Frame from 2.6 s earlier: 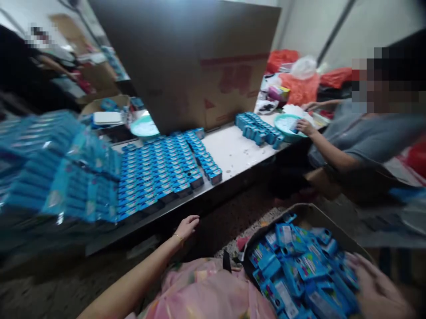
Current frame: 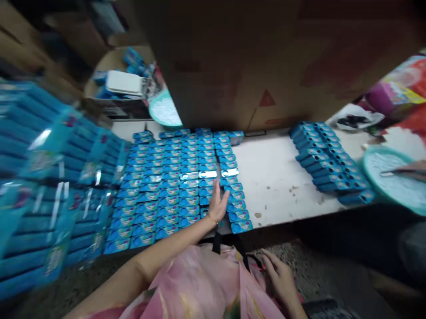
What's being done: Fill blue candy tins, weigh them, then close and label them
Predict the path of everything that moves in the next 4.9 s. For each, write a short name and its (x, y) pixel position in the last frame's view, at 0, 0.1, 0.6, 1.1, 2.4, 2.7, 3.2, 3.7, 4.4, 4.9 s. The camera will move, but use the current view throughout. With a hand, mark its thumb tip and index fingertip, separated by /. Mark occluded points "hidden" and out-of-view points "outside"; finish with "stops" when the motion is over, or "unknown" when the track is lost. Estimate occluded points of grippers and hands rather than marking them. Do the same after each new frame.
row of blue candy tins: (238, 209) (238, 209) (238, 209) (236, 203) (262, 180) (262, 180) (262, 180) (262, 180) (262, 180) (267, 184)
row of blue candy tins: (226, 158) (226, 158) (226, 158) (226, 158) (226, 158) (226, 158) (223, 154) (237, 147) (247, 141) (254, 145)
left hand: (225, 192)/(216, 179) (206, 191)/(198, 178) (219, 201)/(216, 187) (233, 190)/(223, 181) (234, 162)/(227, 156) (233, 163)/(225, 154) (236, 168)/(226, 156) (245, 159)/(239, 149) (242, 151)/(234, 143) (256, 150)/(245, 146)
right hand: (262, 258)/(257, 251) (254, 249)/(250, 237) (248, 194)/(250, 182) (250, 186)/(243, 177) (255, 142)/(253, 132) (246, 138)/(240, 133) (220, 136)/(215, 124) (231, 132)/(228, 124) (277, 139)/(273, 133) (284, 156)/(284, 150)

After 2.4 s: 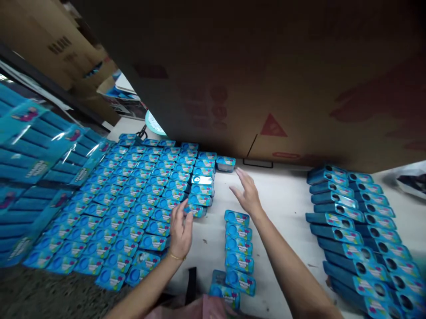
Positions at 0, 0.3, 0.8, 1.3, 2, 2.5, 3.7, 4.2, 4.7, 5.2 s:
row of blue candy tins: (238, 252) (238, 252) (238, 252) (238, 252) (238, 252) (243, 250) (254, 244) stops
row of blue candy tins: (202, 183) (202, 183) (200, 184) (221, 179) (228, 180) (241, 186) (244, 187) stops
block of blue candy tins: (116, 235) (116, 235) (116, 235) (116, 235) (116, 235) (116, 235) (103, 247) (110, 247) (138, 250) (148, 268)
left hand: (190, 212)/(186, 198) (196, 208)/(189, 192) (199, 214)/(189, 195) (221, 203)/(217, 187) (216, 193)/(212, 177) (237, 197)/(230, 183) (66, 237)/(67, 217) (91, 240)/(85, 220) (120, 244)/(114, 221) (134, 252)/(128, 226)
right hand: (236, 188)/(238, 172) (232, 173)/(228, 164) (194, 164)/(197, 146) (216, 161)/(216, 148) (272, 193)/(270, 180) (276, 224)/(282, 210) (34, 312)/(46, 269) (70, 291)/(70, 266) unknown

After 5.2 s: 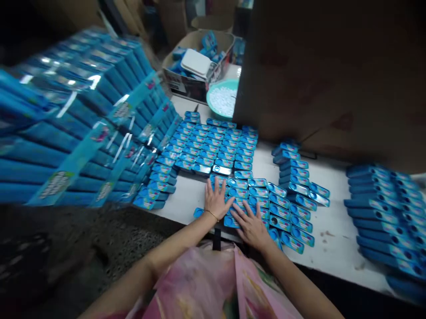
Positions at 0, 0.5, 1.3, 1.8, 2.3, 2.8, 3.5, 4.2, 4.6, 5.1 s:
block of blue candy tins: (250, 208) (233, 194) stops
cluster of blue candy tins: (218, 149) (216, 150) (228, 154) (231, 155) (229, 150) (232, 146) (247, 147) stops
short row of blue candy tins: (181, 137) (181, 137) (181, 137) (181, 137) (181, 137) (181, 137) (181, 137) (184, 140) (190, 141) (185, 148)
left hand: (233, 198)/(225, 180) (190, 156)/(188, 145) (222, 152)/(221, 142) (221, 152)/(220, 141) (203, 152)/(200, 143) (211, 139)/(208, 129) (233, 132)/(231, 124) (174, 152)/(169, 141) (184, 151)/(182, 142) (149, 191)/(141, 177)
right hand: (239, 228)/(231, 212) (200, 183)/(201, 165) (223, 155)/(224, 144) (233, 158)/(233, 146) (212, 148)/(209, 137) (222, 140)/(220, 130) (238, 132)/(239, 124) (174, 124)/(176, 113) (190, 129)/(193, 122) (167, 148)/(173, 148)

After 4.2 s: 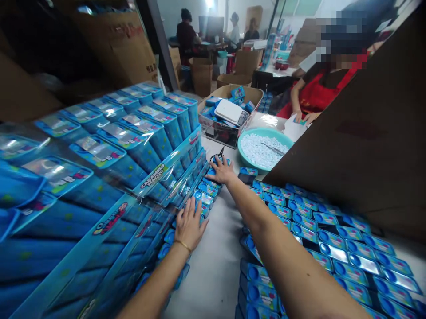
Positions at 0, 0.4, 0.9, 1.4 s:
short row of blue candy tins: (209, 188) (218, 193) (216, 209) (221, 226)
short row of blue candy tins: (170, 253) (170, 253) (171, 259) (163, 282)
left hand: (206, 219)/(202, 201) (218, 218)/(217, 203) (165, 310)/(158, 279) outside/(124, 308)
right hand: (207, 175)/(209, 162) (226, 185)/(229, 174) (198, 213)/(203, 209) (163, 251)/(171, 227)

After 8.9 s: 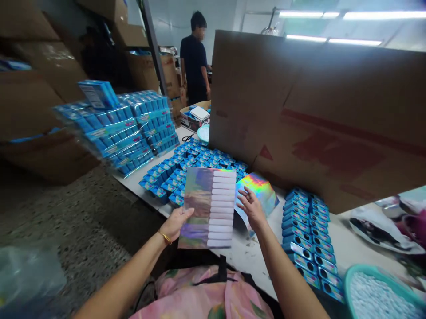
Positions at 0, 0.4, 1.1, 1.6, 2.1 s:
holographic label sheet with white strips: (208, 208) (188, 169) (181, 166) (176, 169) (172, 170)
left hand: (195, 212)/(197, 212) (174, 162)/(177, 156) (171, 165)/(170, 166) (164, 162)/(165, 162) (157, 166)/(162, 163)
right hand: (243, 199)/(245, 188) (200, 160)/(200, 160) (205, 178)/(211, 174) (196, 177)/(199, 177) (186, 175)/(191, 177)

